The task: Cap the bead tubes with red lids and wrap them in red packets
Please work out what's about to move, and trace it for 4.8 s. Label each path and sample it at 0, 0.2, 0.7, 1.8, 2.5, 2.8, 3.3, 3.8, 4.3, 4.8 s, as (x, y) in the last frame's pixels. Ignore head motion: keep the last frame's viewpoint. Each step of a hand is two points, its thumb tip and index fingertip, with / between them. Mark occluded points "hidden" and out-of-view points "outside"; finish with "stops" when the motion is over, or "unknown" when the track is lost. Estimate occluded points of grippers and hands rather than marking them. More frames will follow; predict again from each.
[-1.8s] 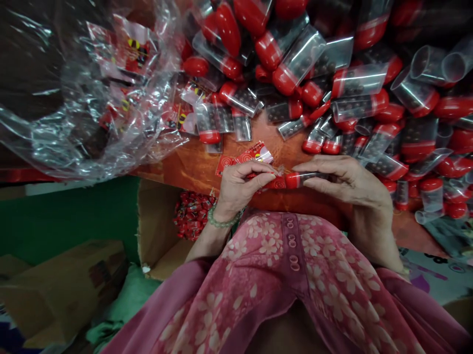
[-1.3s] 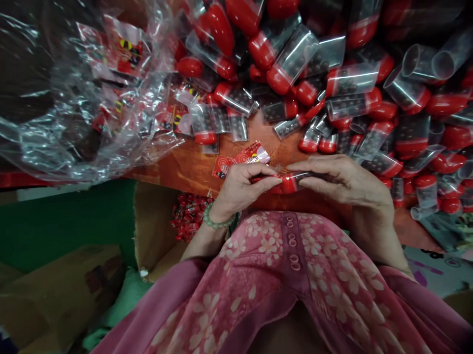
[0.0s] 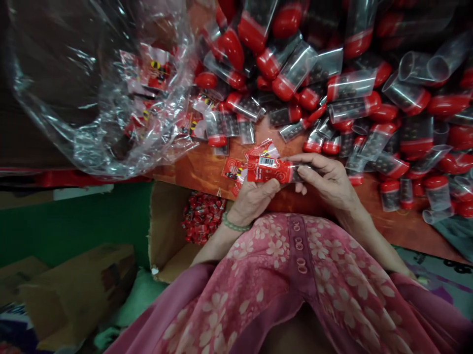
red-capped bead tube: (297, 173) (294, 168) (290, 157) (289, 156) (286, 160) (282, 172) (266, 185) hidden hidden hidden
red printed sleeve packet: (266, 169) (263, 161) (263, 148) (267, 142) (272, 148) (273, 160) (263, 181) hidden hidden hidden
red printed sleeve packet: hidden hidden hidden hidden hidden hidden hidden (256, 182) (265, 171) (270, 169)
left hand: (280, 179)/(283, 174) (282, 169)/(285, 178) (276, 156)/(279, 179) (287, 156)/(284, 168) (284, 153)/(283, 159) (283, 168)/(288, 170) (274, 195)/(277, 189) unknown
right hand: (296, 169)/(285, 162) (290, 175)/(285, 158) (285, 161)/(284, 149) (290, 164)/(284, 166) (279, 178)/(284, 155) (282, 193)/(282, 164) (272, 204)/(271, 187) (277, 181)/(268, 172) (275, 181)/(270, 176) (280, 178)/(279, 180)

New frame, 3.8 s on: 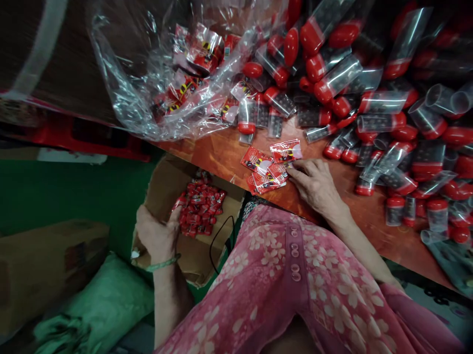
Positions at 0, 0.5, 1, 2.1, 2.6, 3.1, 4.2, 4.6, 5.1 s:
red-capped bead tube: (319, 133) (319, 133) (319, 133) (345, 147) (333, 173) (347, 169) (334, 168) (330, 178) (321, 183)
red printed sleeve packet: (272, 176) (282, 167) (287, 166) (286, 171) (288, 179) (284, 174) (276, 173) (284, 181) (285, 184)
right hand: (292, 179)/(285, 169) (292, 178)/(286, 173) (297, 176)/(294, 178) (346, 155)/(367, 125) (334, 182)/(351, 164) (350, 175)/(369, 158) (339, 170)/(350, 160) (332, 185)/(350, 169) (328, 189)/(336, 175)

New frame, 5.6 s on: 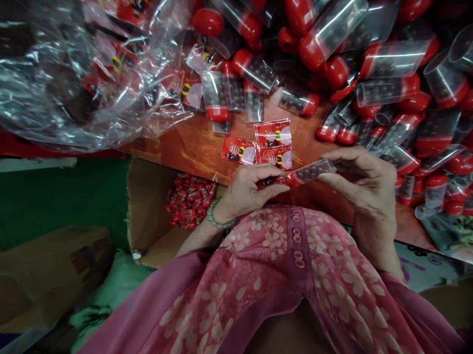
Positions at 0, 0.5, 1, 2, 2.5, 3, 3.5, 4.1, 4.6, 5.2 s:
red-capped bead tube: (310, 173) (304, 170) (307, 177) (311, 182) (313, 177) (301, 163) (300, 157) (305, 154) (298, 160) (300, 176)
red printed sleeve packet: (275, 181) (282, 179) (285, 182) (290, 186) (288, 178) (281, 140) (277, 134) (293, 137) (290, 141) (297, 170)
left hand: (293, 190)/(290, 184) (299, 187)/(296, 187) (307, 193)/(300, 195) (309, 195)/(299, 194) (307, 185)/(302, 162) (297, 159)/(306, 157) (300, 154)/(301, 144) (318, 152)/(307, 161) (308, 152)/(314, 157) (314, 194)/(320, 188)
right hand: (315, 177)/(323, 159) (307, 170)/(312, 154) (310, 182)/(316, 167) (314, 186)/(319, 172) (321, 180)/(330, 168) (304, 170)/(299, 163) (291, 170)/(291, 164) (300, 168)/(306, 157) (300, 189)/(311, 163) (303, 192)/(309, 186)

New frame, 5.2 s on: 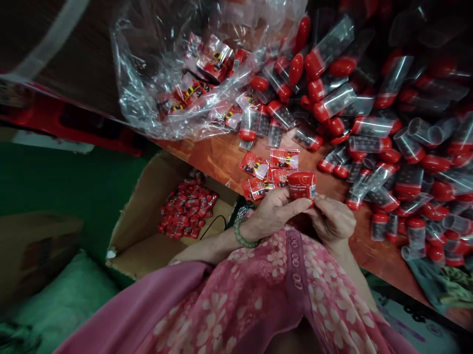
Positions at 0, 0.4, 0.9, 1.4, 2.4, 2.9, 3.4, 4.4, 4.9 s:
red-capped bead tube: (303, 190) (198, 182) hidden hidden hidden hidden hidden hidden hidden
red printed sleeve packet: (302, 185) (194, 180) hidden hidden hidden hidden hidden hidden hidden
red-capped bead tube: (380, 177) (380, 177) (380, 177) (380, 177) (371, 186) (341, 210) (328, 211) (319, 209) (315, 211)
red printed sleeve packet: hidden (284, 196) (284, 196) (295, 191) (304, 207) (308, 203) (300, 204) stops
left hand: (314, 202)/(318, 204) (207, 191)/(206, 188) (265, 208)/(269, 192) (288, 203)/(294, 199) (305, 207)/(300, 208) (313, 213)/(305, 206) (312, 214)/(304, 209) (308, 213)/(303, 215) (308, 216)/(303, 219)
right hand: (303, 205)/(309, 199) (296, 207)/(297, 197) (291, 203)/(289, 197) (304, 206)/(301, 200) (373, 193)/(371, 185) (353, 214)/(352, 206) (338, 216)/(331, 208) (323, 211)/(316, 205) (320, 215)/(313, 210)

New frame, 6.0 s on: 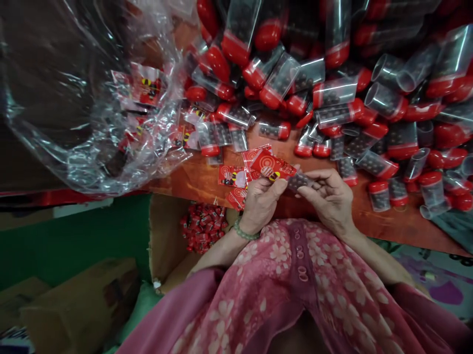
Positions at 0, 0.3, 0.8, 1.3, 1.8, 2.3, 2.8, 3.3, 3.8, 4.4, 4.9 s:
red-capped bead tube: (297, 180) (299, 169) (290, 171) (296, 181) (255, 204) hidden hidden hidden hidden hidden hidden
red printed sleeve packet: (271, 168) (284, 160) (280, 158) (290, 172) (248, 200) hidden hidden hidden hidden hidden hidden
red-capped bead tube: (306, 141) (306, 141) (306, 141) (306, 141) (306, 141) (306, 141) (306, 141) (307, 134) (306, 139) (304, 146) (295, 188)
red printed sleeve packet: hidden hidden hidden hidden (265, 177) (265, 177) (264, 172) (268, 173) (268, 172) (268, 184) (265, 191)
left hand: (288, 180)/(293, 182) (294, 173)/(293, 180) (286, 161)/(297, 167) (303, 184)/(311, 185) (263, 215)/(268, 210) (203, 220)/(187, 211) (268, 183)/(274, 176) (273, 179)/(271, 184) (273, 176)/(273, 178) (278, 187)/(272, 188) (281, 196)/(277, 193)
right hand: (298, 188)/(306, 178) (297, 179)/(309, 174) (289, 188)/(300, 161) (292, 204)/(305, 178) (282, 228)/(282, 198) (280, 182)/(270, 176) (278, 180)/(274, 180) (307, 157)/(293, 143) (299, 158)/(285, 145) (296, 156)/(288, 146) (296, 197)/(283, 186)

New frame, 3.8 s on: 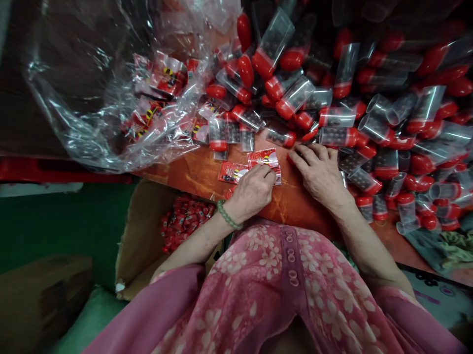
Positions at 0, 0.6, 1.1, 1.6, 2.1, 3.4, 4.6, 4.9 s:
red-capped bead tube: (309, 149) (308, 155) (296, 190) (296, 199) (292, 196) (302, 202) (309, 224) (306, 235)
red printed sleeve packet: (269, 175) (272, 184) (268, 190) (273, 199) (271, 200) (275, 202) (281, 223) (283, 233)
left hand: (274, 179)/(273, 182) (281, 188)/(275, 188) (283, 196)/(279, 193) (286, 202)/(284, 202) (286, 204)/(283, 207) (295, 211)/(290, 205) (291, 225)/(292, 228) (290, 234)/(293, 236)
right hand: (300, 166)/(289, 153) (300, 162)/(293, 153) (297, 199)/(285, 188) (292, 204)/(281, 197) (287, 202)/(279, 199) (304, 205)/(297, 200) (311, 225)/(307, 218) (309, 236)/(303, 230)

